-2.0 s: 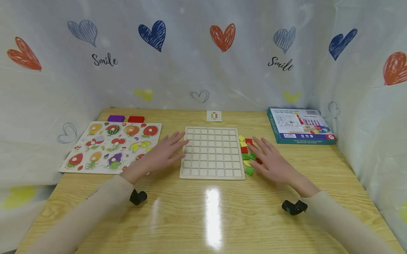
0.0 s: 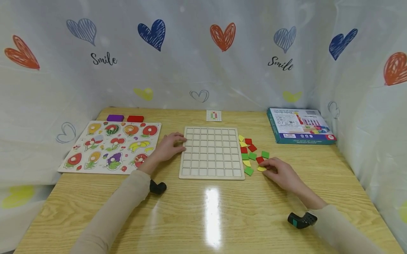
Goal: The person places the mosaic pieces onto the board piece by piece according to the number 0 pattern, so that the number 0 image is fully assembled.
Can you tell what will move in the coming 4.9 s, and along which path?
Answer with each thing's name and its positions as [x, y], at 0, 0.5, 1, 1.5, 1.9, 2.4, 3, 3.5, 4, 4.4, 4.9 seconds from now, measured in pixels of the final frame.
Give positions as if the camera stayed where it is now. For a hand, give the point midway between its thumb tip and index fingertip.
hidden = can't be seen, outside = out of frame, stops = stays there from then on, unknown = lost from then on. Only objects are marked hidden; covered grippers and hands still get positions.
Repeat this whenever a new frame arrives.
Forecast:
yellow mosaic piece: [261, 169] [263, 171] [264, 169] [263, 168] [258, 152] [222, 136] [206, 136] [205, 136] stops
right hand: [260, 169] [258, 173] [260, 169] [260, 170] [254, 153] [219, 136] [203, 136] stops

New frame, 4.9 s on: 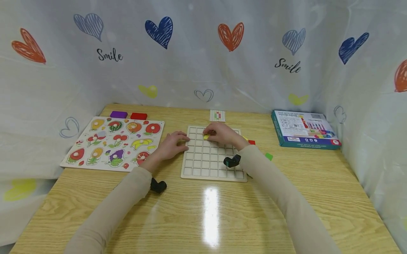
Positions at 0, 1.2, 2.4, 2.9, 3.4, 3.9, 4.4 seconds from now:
yellow mosaic piece: [250, 165] [250, 165] [250, 165] [250, 165] [250, 164] [252, 163] [258, 167]
right hand: [204, 136] [242, 131] [252, 166] [252, 165] [251, 163] [252, 163] [258, 168]

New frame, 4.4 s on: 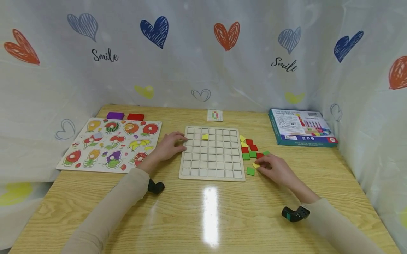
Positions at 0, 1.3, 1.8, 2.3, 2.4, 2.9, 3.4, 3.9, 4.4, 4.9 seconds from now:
yellow mosaic piece: [256, 166] [261, 165] [251, 150] [227, 136] [225, 135] [222, 135] [219, 137] stops
right hand: [255, 167] [260, 165] [250, 149] [226, 135] [224, 133] [220, 133] [217, 135] stops

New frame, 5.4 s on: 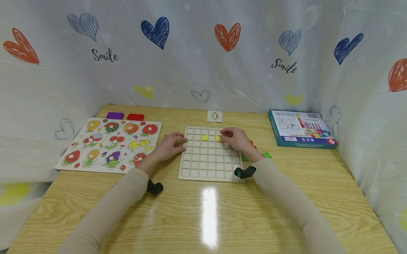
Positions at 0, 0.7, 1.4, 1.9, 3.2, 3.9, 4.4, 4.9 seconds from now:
red square mosaic tile: hidden [260, 158] [260, 158] [259, 157] [254, 145] [218, 137] [215, 136] [212, 137]
right hand: [219, 136] [255, 144] [264, 157] [259, 157] [252, 145] [217, 137] [214, 135] [211, 137]

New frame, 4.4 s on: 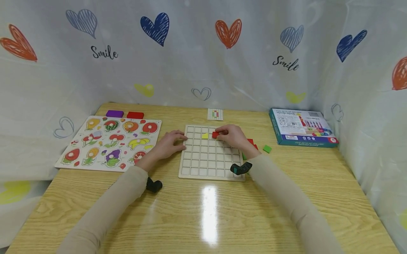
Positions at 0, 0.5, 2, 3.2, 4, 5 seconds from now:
right hand: [214, 134] [212, 135] [238, 143] [259, 148] [257, 150] [260, 147]

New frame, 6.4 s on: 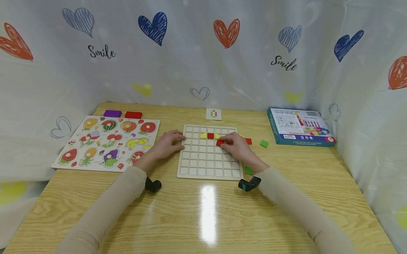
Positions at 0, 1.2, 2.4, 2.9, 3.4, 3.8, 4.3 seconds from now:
right hand: [218, 143] [217, 143] [255, 139] [255, 142] [250, 140] [248, 141] [254, 145]

